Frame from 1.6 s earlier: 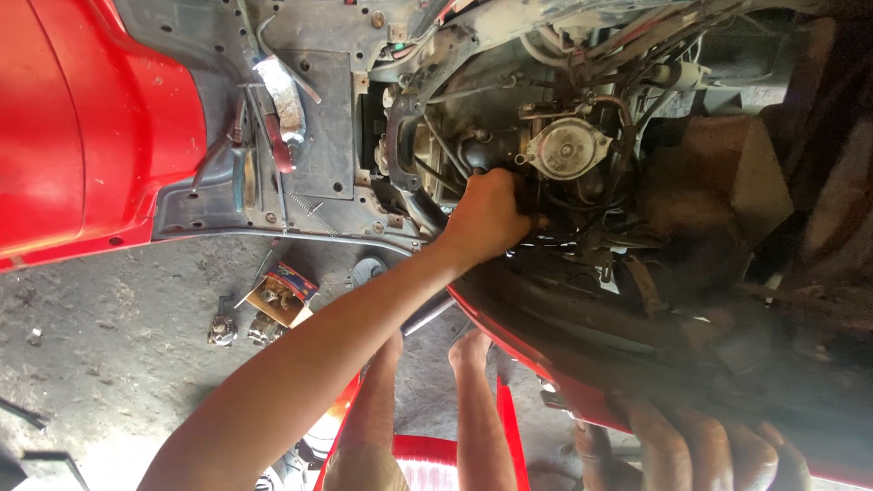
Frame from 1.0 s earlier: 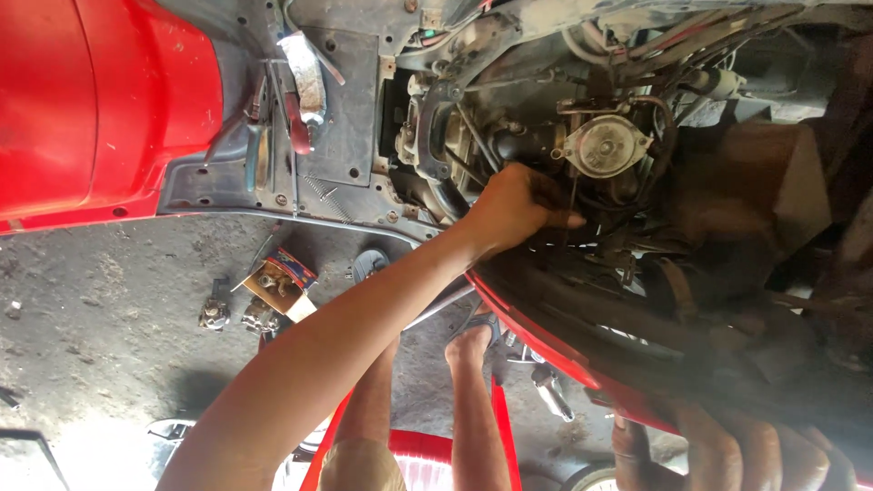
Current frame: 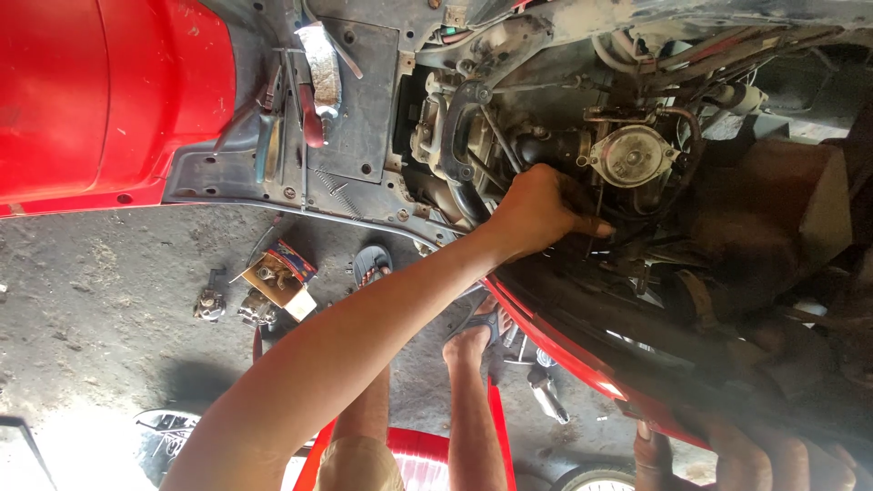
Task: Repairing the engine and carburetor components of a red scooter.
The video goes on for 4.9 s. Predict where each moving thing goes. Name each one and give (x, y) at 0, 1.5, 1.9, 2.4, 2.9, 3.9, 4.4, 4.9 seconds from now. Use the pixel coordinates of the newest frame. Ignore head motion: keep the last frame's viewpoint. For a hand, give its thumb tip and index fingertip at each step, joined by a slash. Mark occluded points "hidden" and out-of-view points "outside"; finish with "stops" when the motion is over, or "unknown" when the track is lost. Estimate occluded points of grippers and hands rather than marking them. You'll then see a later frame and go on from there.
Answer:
left hand: (602, 232)/(588, 211) (590, 231)/(569, 207) (600, 217)/(578, 193) (598, 220)/(593, 204) (605, 217)/(595, 206) (614, 211)/(601, 198) (625, 218)/(611, 209) (626, 215)/(616, 212)
right hand: (500, 291)/(508, 286) (495, 294)/(482, 274) (494, 293)/(502, 290) (638, 416)/(699, 411) (649, 416)/(701, 402) (477, 315)/(488, 307) (403, 303)/(402, 283) (420, 307)/(421, 290)

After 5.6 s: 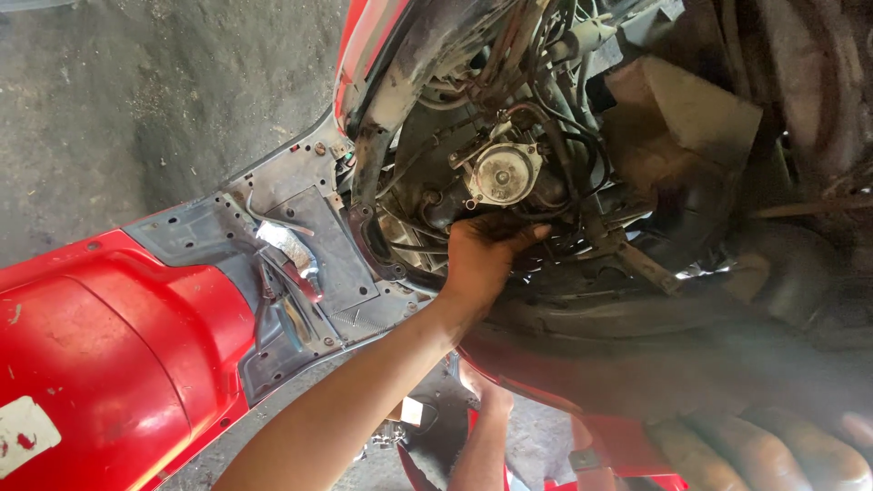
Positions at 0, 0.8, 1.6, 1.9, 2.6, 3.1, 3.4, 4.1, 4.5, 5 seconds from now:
left hand: (543, 231)/(539, 229) (546, 230)/(540, 226) (558, 229)/(556, 214) (570, 228)/(568, 213) (563, 223)/(563, 208) (557, 218)/(550, 211) (545, 213)/(541, 210) (510, 206)/(509, 192) (518, 210)/(512, 199) (460, 241)/(456, 225)
right hand: (466, 347)/(461, 343) (635, 456)/(636, 423) (592, 422)/(638, 447) unknown

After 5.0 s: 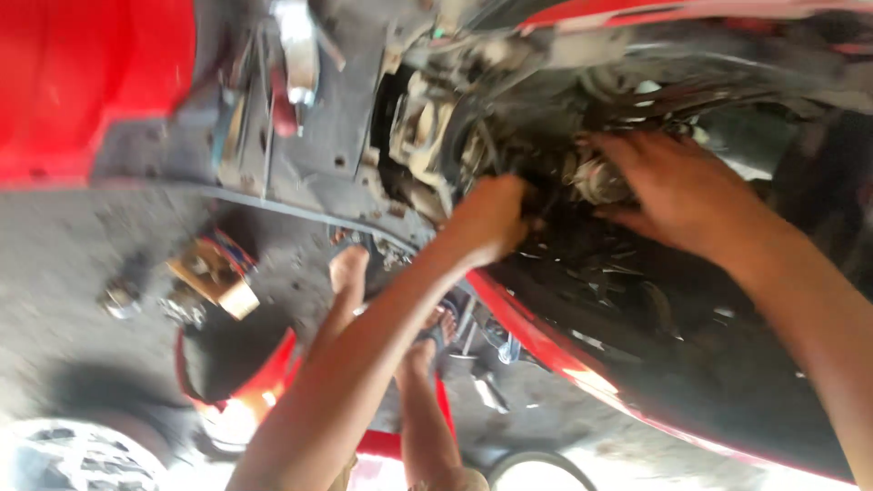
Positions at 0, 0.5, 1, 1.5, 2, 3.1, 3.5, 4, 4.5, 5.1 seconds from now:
left hand: (540, 223)/(537, 206) (373, 244)/(374, 229) (414, 293)/(413, 290) (395, 307)/(400, 298) (375, 273)/(374, 257) (550, 234)/(525, 214) (550, 236)/(533, 214) (552, 229)/(525, 209) (558, 230)/(534, 207) (563, 230)/(533, 208)
right hand: (607, 218)/(598, 133) (585, 208)/(567, 131) (588, 210)/(565, 132) (598, 217)/(577, 141) (602, 231)/(586, 151) (590, 229)/(580, 154) (594, 228)/(584, 152) (603, 233)/(588, 158) stops

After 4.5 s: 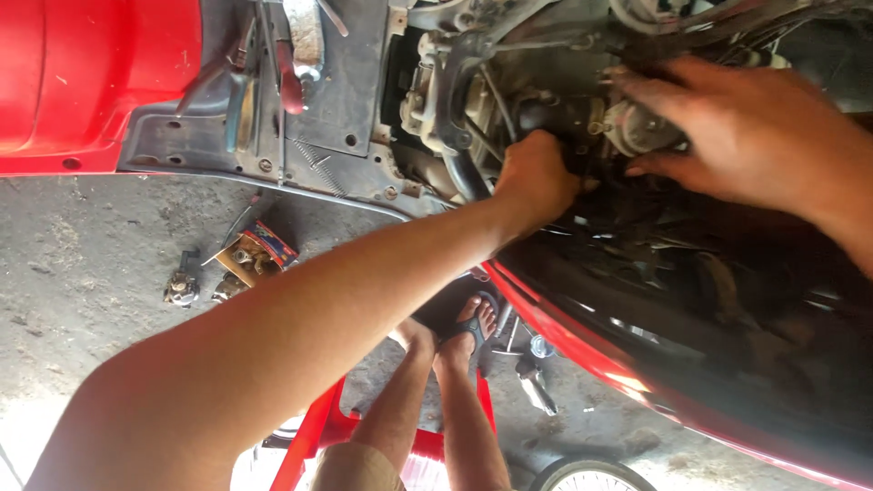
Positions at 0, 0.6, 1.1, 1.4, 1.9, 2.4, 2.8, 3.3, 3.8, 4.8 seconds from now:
left hand: (592, 185)/(563, 161) (598, 185)/(562, 162) (598, 186)/(566, 169) (600, 187)/(565, 172) (596, 185)/(564, 167) (598, 182)/(569, 161) (609, 177)/(575, 156) (586, 160)/(584, 149) (491, 211)/(489, 188) (502, 365)/(515, 341)
right hand: (648, 174)/(622, 77) (656, 176)/(625, 76) (646, 177)/(623, 80) (647, 177)/(621, 81) (636, 175)/(617, 76) (643, 170)/(623, 78) (613, 186)/(637, 155) (620, 198)/(638, 184) (627, 200)/(653, 192) (610, 220)/(635, 206)

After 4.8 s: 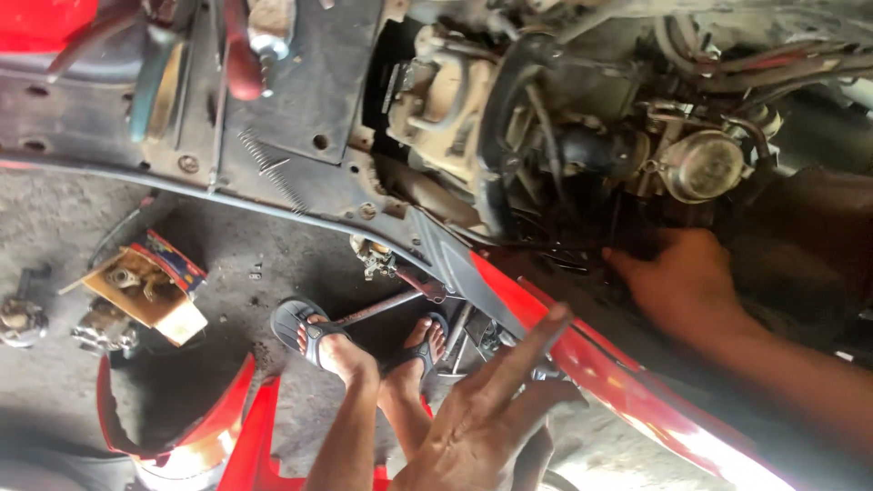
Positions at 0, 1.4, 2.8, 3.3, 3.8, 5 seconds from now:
left hand: (538, 431)/(562, 405) (586, 399)/(579, 411) (584, 408)/(579, 424) unknown

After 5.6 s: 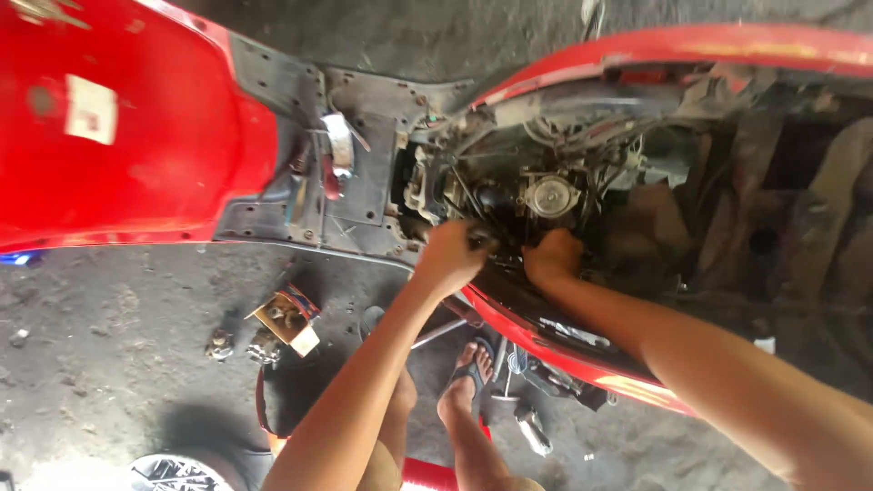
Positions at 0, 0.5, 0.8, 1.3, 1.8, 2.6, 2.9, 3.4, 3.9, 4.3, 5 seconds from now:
left hand: (492, 240)/(486, 229) (518, 228)/(504, 224) (525, 233)/(515, 231) (526, 233)/(521, 229) (528, 231)/(517, 228) (529, 233)/(510, 231) (531, 238)/(514, 233) (535, 248)/(524, 239) (364, 294)/(369, 289) (339, 288)/(348, 285) (339, 269)/(345, 269)
right hand: (522, 250)/(542, 250) (534, 258)/(538, 256) (536, 254)/(538, 252) (538, 257)/(540, 255) (537, 256)/(541, 254) (541, 260)/(544, 257) (538, 262)/(544, 258) (495, 232)/(514, 225) outside (59, 104)/(46, 87) (44, 56)/(34, 27)

